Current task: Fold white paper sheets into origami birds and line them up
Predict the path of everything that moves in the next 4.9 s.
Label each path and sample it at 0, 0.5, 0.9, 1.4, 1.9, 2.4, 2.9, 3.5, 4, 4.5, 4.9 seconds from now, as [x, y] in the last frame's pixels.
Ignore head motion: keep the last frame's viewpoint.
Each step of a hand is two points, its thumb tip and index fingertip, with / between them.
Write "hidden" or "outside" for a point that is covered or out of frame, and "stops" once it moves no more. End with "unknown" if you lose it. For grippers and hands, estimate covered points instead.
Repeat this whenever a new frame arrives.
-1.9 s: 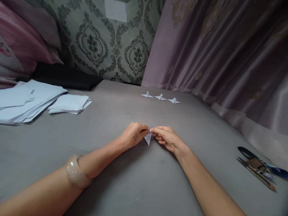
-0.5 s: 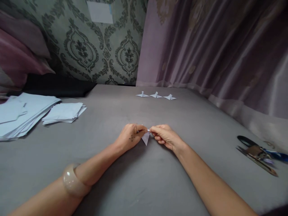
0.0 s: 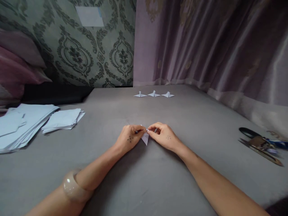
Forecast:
white origami bird: [145, 137] [144, 129] [141, 126] [144, 130] [143, 131] [143, 131] [143, 130] [143, 131] [144, 131] [145, 130] [146, 134]
left hand: [144, 131]/[147, 134] [142, 131]/[141, 134] [137, 124]/[136, 126] [137, 129]/[139, 129] [138, 128]/[140, 127] [141, 125]/[140, 130] [139, 128]/[142, 125] [140, 126]/[143, 127] [140, 127]/[142, 129] [143, 131]/[145, 129] [145, 131]/[145, 133]
right hand: [149, 131]/[148, 132] [155, 125]/[151, 121] [154, 128]/[150, 126] [157, 129]/[151, 126] [144, 128]/[144, 128] [145, 128]/[144, 130] [145, 128]/[143, 129] [144, 127]/[143, 128] [144, 128]/[143, 129] [149, 130]/[147, 131] [151, 131]/[148, 131]

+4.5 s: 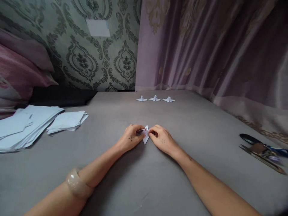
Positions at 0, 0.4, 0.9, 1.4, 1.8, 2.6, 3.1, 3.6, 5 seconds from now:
white origami bird: [146, 134] [147, 137] [146, 138] [146, 138] [146, 138] [146, 138] [146, 136] [144, 132] [128, 99]
left hand: [144, 135]/[146, 132] [146, 135]/[146, 136] [145, 134]/[146, 137] [146, 134]/[148, 135] [145, 134]/[148, 135] [146, 134]/[148, 136] [145, 136]/[144, 133] [141, 132]/[140, 134] [127, 100]/[125, 101]
right hand: [150, 133]/[148, 135] [152, 134]/[149, 134] [147, 132]/[148, 136] [146, 131]/[146, 135] [146, 132]/[149, 137] [148, 133]/[151, 137] [154, 128]/[158, 131] [155, 130]/[157, 133] [155, 130]/[154, 134]

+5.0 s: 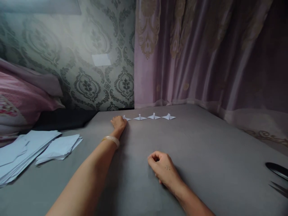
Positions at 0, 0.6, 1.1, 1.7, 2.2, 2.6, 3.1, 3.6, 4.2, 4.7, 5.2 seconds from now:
small white paper sheet: [59, 147] [59, 147] [59, 147] [59, 147] [59, 147] [59, 147] [65, 142] [65, 140] [58, 145] [112, 159] [120, 180]
left hand: [124, 120]/[122, 120] [125, 119]/[124, 121] [118, 119]/[117, 120] [106, 154]/[108, 150] [72, 145]/[80, 138] [72, 139]/[64, 136] [77, 140]/[62, 138] [73, 136]/[62, 137] [63, 139]/[66, 139] [112, 144]/[116, 144] [125, 162]/[128, 162]
right hand: [149, 159]/[149, 163] [150, 158]/[148, 163] [149, 159]/[148, 162] [148, 161]/[147, 164] [144, 160]/[147, 162] [144, 160]/[147, 162] [144, 160]/[147, 162] [144, 161]/[147, 162] [145, 160]/[148, 162] [143, 160]/[145, 161] [141, 183]/[130, 178]

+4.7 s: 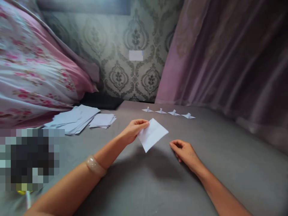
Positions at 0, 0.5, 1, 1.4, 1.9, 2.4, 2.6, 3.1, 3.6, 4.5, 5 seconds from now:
small white paper sheet: [152, 134] [154, 151] [157, 147] [155, 146] [154, 147] [155, 145] [155, 146] [156, 146] [158, 146] [159, 145] [161, 135]
left hand: [151, 124]/[151, 126] [158, 140]/[157, 141] [157, 136]/[149, 146] [151, 146]/[143, 148] [146, 147]/[140, 144] [149, 162]/[152, 159] [149, 161]/[151, 159] [153, 157]/[154, 158] [151, 158]/[153, 157] [162, 155]/[154, 153] [157, 136]/[155, 143]
right hand: [170, 143]/[169, 145] [169, 158]/[160, 152] [164, 152]/[166, 157] [162, 149]/[167, 155] [165, 149]/[167, 152] [168, 156]/[154, 152] [171, 157]/[158, 155] [174, 153]/[164, 152] [169, 151]/[166, 151] [166, 151]/[160, 150] [174, 143]/[172, 135]

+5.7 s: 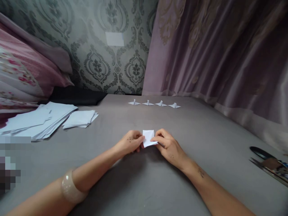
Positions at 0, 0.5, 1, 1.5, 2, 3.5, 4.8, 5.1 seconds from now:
small white paper sheet: [149, 138] [149, 139] [148, 139] [148, 138] [148, 139] [158, 132] [150, 139] [149, 140]
left hand: [144, 137]/[145, 141] [146, 140]/[142, 146] [144, 139]/[142, 144] [144, 150]/[147, 147] [147, 147]/[145, 150] [153, 136]/[152, 129] [143, 142]/[148, 138] [145, 143]/[147, 143]
right hand: [156, 142]/[149, 142] [153, 140]/[154, 146] [152, 139]/[155, 145] [152, 139]/[151, 138] [153, 140]/[150, 134] [155, 137]/[155, 135] [155, 142]/[151, 140] [155, 143]/[152, 144]

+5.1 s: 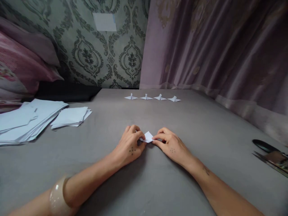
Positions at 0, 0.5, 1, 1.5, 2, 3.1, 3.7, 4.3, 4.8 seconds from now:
small white paper sheet: [148, 137] [148, 135] [148, 137] [148, 136] [148, 136] [148, 136] [150, 137] [152, 139] [152, 126]
left hand: [144, 142]/[146, 140] [143, 135]/[142, 139] [144, 138]/[143, 140] [144, 135]/[141, 139] [144, 136]/[140, 139] [133, 145]/[138, 148] [140, 140]/[140, 140] [147, 141]/[145, 141] [143, 131]/[145, 132]
right hand: [154, 141]/[152, 141] [154, 136]/[154, 141] [155, 142]/[153, 144] [154, 136]/[154, 143] [154, 136]/[156, 142] [155, 144]/[149, 143] [163, 144]/[155, 148] [165, 144]/[157, 148] [167, 136]/[160, 134]

